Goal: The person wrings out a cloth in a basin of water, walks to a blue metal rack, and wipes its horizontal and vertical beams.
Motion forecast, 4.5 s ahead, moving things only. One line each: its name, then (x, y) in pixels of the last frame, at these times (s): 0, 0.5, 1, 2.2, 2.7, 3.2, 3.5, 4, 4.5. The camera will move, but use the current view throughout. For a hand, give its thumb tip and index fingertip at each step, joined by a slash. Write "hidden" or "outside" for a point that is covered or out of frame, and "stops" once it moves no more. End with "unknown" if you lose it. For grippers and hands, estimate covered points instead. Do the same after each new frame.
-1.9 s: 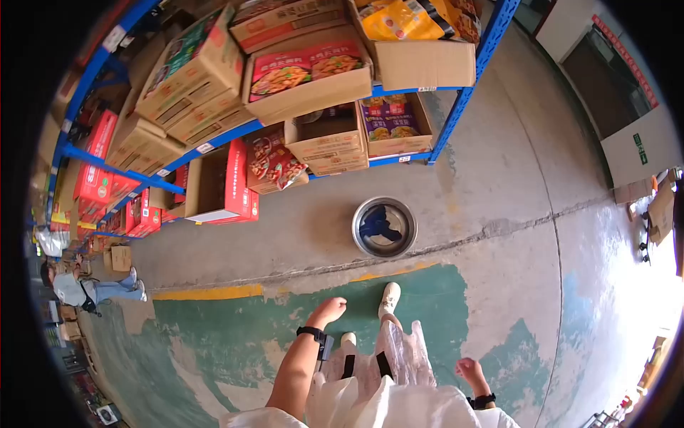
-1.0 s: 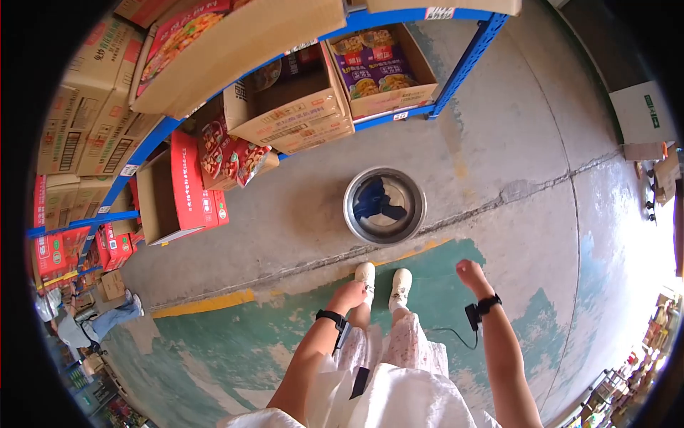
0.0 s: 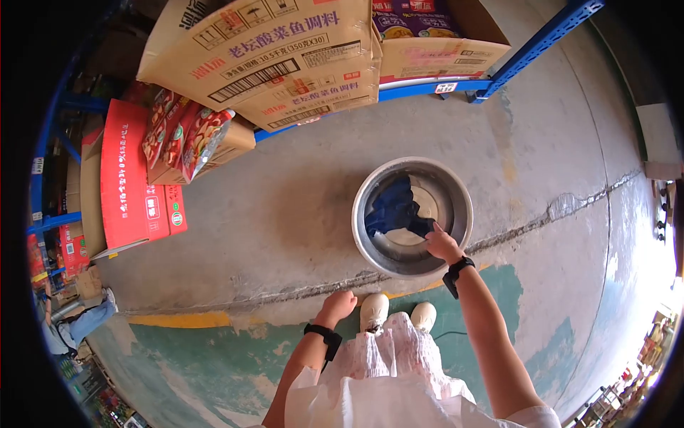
dark blue cloth: (420, 226) (409, 227) (433, 242) (433, 229) (423, 253) (435, 272) (451, 267) (471, 284) (481, 272)
left hand: (357, 298)/(350, 301) (365, 294)/(356, 299) (365, 299)/(357, 304) (360, 305)/(354, 307) (394, 300)/(392, 278) (428, 279)/(431, 254) (446, 282)/(447, 253) (459, 301)/(476, 269) (471, 282)/(485, 236)
right hand: (426, 246)/(424, 242) (409, 249)/(413, 249) (437, 259)/(442, 254) (419, 264)/(420, 257) (424, 269)/(427, 247) (453, 282)/(465, 269) (479, 253)/(472, 252) (497, 260)/(466, 259) (500, 282)/(473, 262)

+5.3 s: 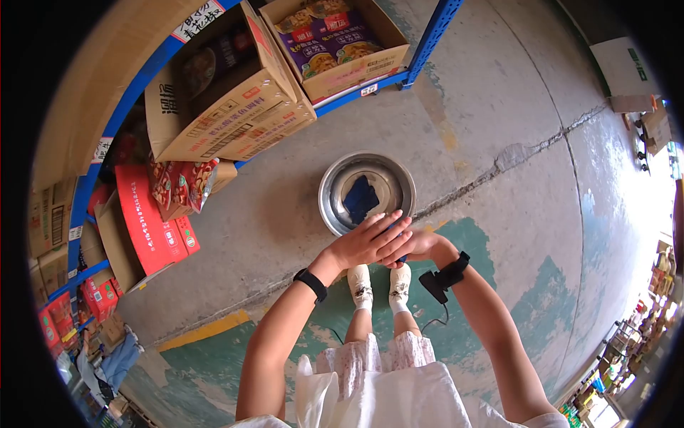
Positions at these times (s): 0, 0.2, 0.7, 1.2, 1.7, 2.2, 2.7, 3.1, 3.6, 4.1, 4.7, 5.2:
dark blue cloth: (391, 238) (389, 238) (383, 236) hidden hidden hidden hidden hidden hidden hidden (394, 251) (395, 275)
left hand: (393, 249)/(410, 231) (389, 244)/(407, 231) (377, 240)/(397, 225) (369, 233)/(381, 218) (368, 228)/(369, 224) (364, 215)/(365, 212) (366, 215)/(364, 213) (368, 214)/(365, 212) (372, 220)/(369, 217) (373, 224)/(371, 220) (376, 261)/(380, 236) (276, 319)/(269, 311)
right hand: (386, 260)/(383, 253) (379, 261)/(380, 255) (373, 261)/(383, 259) (371, 257)/(374, 249) (368, 248)/(373, 237) (365, 222)/(373, 220) (369, 219)/(374, 215) (372, 218)/(379, 211) (378, 224)/(381, 216) (378, 227)/(385, 218) (397, 258)/(402, 244) (400, 287)/(403, 267)

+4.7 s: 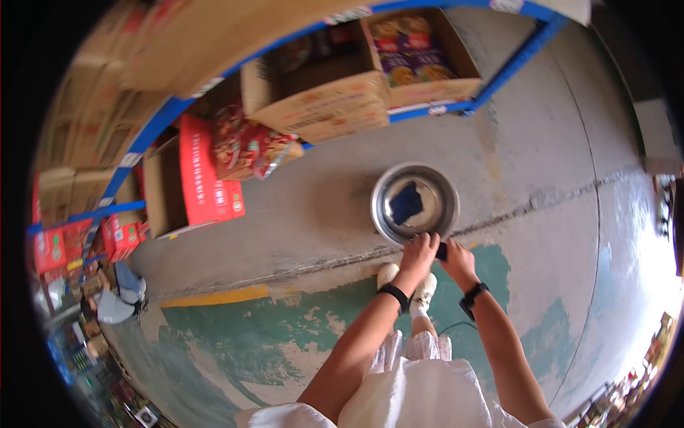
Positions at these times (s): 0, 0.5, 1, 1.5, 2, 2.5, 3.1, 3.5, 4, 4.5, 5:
dark blue cloth: (441, 251) (439, 272) (339, 252) (405, 300) (552, 372) outside outside outside outside outside outside
left hand: (426, 256)/(435, 234) (321, 291)/(316, 282) (311, 380)/(311, 381) (314, 388)/(314, 387) (345, 425)/(343, 421) outside outside outside outside outside outside
right hand: (441, 259)/(448, 247) (440, 283)/(447, 266) (348, 283)/(348, 261) (400, 315)/(409, 291) (550, 363)/(551, 370) outside outside outside outside outside outside

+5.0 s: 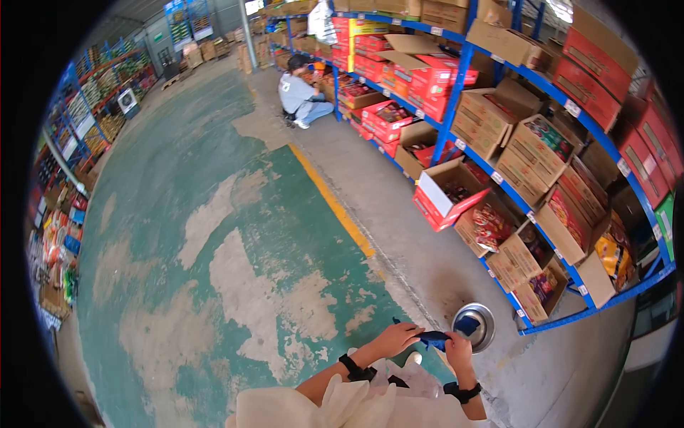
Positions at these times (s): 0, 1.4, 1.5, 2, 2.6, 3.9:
dark blue cloth: (432, 338) (294, 288) (287, 291) (265, 327) (268, 340) (267, 389)
left hand: (418, 339)/(424, 330) (283, 293)/(286, 298) (275, 296)/(278, 300) (266, 342)/(252, 333) (264, 359)/(256, 353) (265, 412)/(263, 409)
right hand: (450, 340)/(447, 334) (305, 272)/(305, 272) (298, 276)/(297, 275) (273, 315)/(269, 309) (272, 320)/(267, 315) (270, 368)/(257, 366)

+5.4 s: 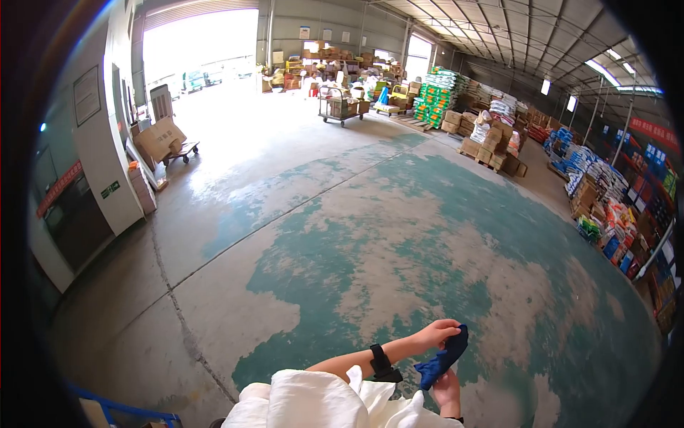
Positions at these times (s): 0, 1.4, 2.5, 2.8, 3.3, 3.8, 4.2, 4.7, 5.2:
dark blue cloth: (444, 357) (419, 355) (464, 356) (495, 368) (546, 355) (573, 315) (590, 313) (613, 313) (627, 312)
left hand: (459, 329)/(463, 330) (404, 341)/(408, 336) (449, 349)/(461, 345) (490, 357)/(492, 356) (545, 345)/(544, 344) (575, 307)/(571, 308) (597, 307)/(594, 310) (613, 306)/(612, 307) (626, 307)/(625, 309)
right hand: (453, 368)/(440, 361) (436, 367)/(439, 361) (470, 361)/(474, 361) (493, 380)/(497, 380) (549, 362)/(549, 366) (578, 319)/(575, 324) (588, 320)/(587, 323) (614, 318)/(613, 320) (629, 315)/(628, 316)

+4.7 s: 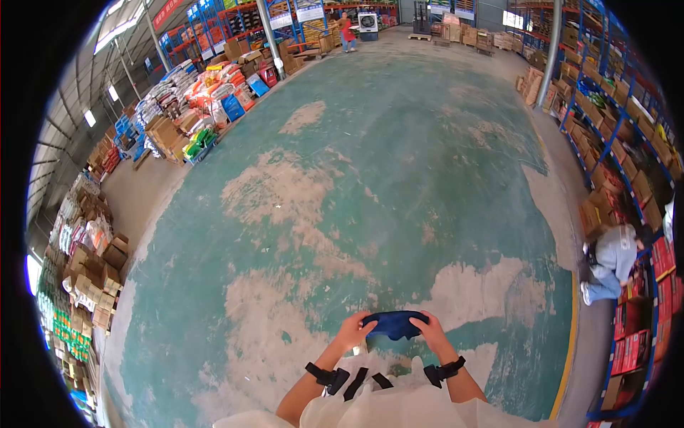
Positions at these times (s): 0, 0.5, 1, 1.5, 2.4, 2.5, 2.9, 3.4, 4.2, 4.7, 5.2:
dark blue cloth: (394, 324) (374, 194) (404, 124) (414, 92) (460, 72) (465, 71) (484, 76) (507, 70) (525, 71) (531, 72) (544, 80)
left hand: (376, 323)/(374, 318) (363, 199)/(362, 196) (396, 124)/(395, 124) (413, 89)/(411, 90) (461, 70)/(460, 70) (467, 69)/(467, 69) (483, 71)/(486, 72) (502, 66)/(504, 66) (524, 72)/(524, 73) (529, 72)/(529, 74) (542, 78)/(542, 80)
right hand: (411, 320)/(411, 317) (386, 189)/(386, 190) (416, 122)/(414, 122) (420, 91)/(420, 92) (462, 77)/(459, 76) (469, 76)/(466, 74) (489, 84)/(487, 82) (510, 74)/(510, 73) (523, 67)/(524, 68) (534, 72)/(532, 71) (548, 81)/(546, 80)

